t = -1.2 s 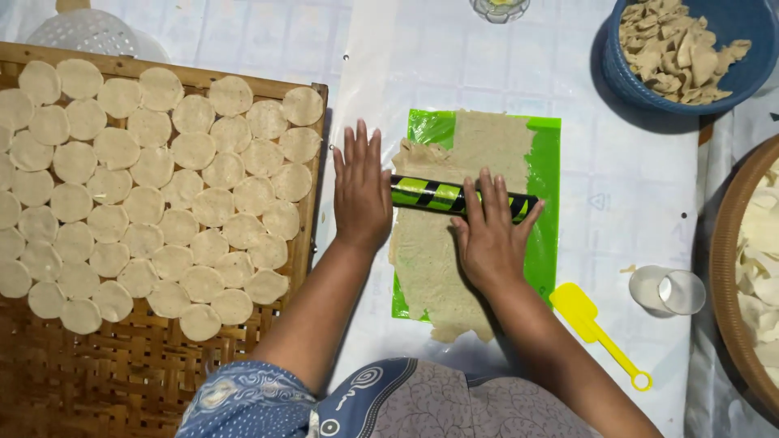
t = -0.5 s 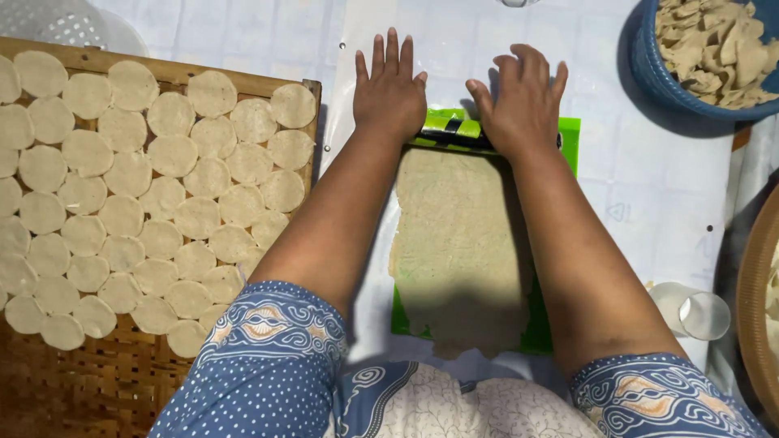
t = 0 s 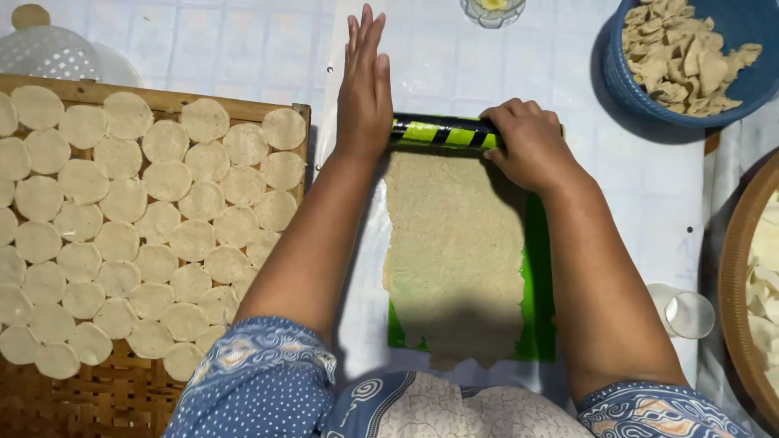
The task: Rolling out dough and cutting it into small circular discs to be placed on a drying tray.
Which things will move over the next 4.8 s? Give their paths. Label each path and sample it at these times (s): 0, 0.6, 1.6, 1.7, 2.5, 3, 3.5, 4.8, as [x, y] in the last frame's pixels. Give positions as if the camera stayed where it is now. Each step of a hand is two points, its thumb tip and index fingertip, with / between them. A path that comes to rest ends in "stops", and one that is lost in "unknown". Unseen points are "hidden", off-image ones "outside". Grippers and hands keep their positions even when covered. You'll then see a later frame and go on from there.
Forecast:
green and black striped rolling pin: [463, 134] [447, 174] [462, 124] [459, 159] [439, 107] [467, 85] [468, 219] [452, 292]
left hand: [383, 57]/[383, 18] [406, 151]/[392, 118] [391, 56]/[389, 23] [395, 123]/[390, 86] [400, 34]/[382, 10] [392, 9]/outside [427, 150]/[401, 119] [406, 260]/[405, 224]
right hand: [492, 155]/[484, 120] [448, 172]/[473, 135] [481, 147]/[480, 114] [470, 176]/[469, 144] [467, 31]/[482, 29] [490, 122]/[499, 80] [492, 190]/[498, 170] [479, 268]/[494, 238]

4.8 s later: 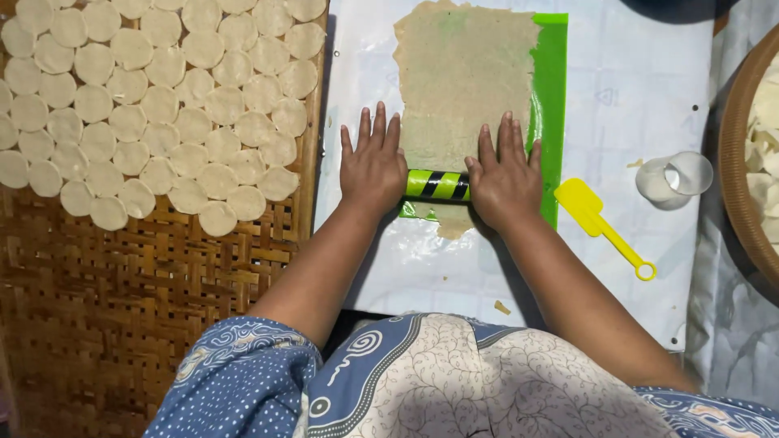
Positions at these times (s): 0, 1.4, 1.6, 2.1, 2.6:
green and black striped rolling pin: [443, 185] [358, 161] [360, 161] [362, 166] [365, 189]
yellow plastic spatula: [601, 225] [585, 247] [511, 247] [549, 263] [499, 273]
left hand: [397, 151]/[396, 117] [360, 217]/[333, 201] [364, 217]/[336, 197] [360, 225]/[335, 200] [430, 269]/[442, 249]
right hand: [469, 155]/[484, 129] [568, 242]/[569, 231] [491, 246]/[491, 245] [531, 257]/[535, 254] [482, 263]/[497, 257]

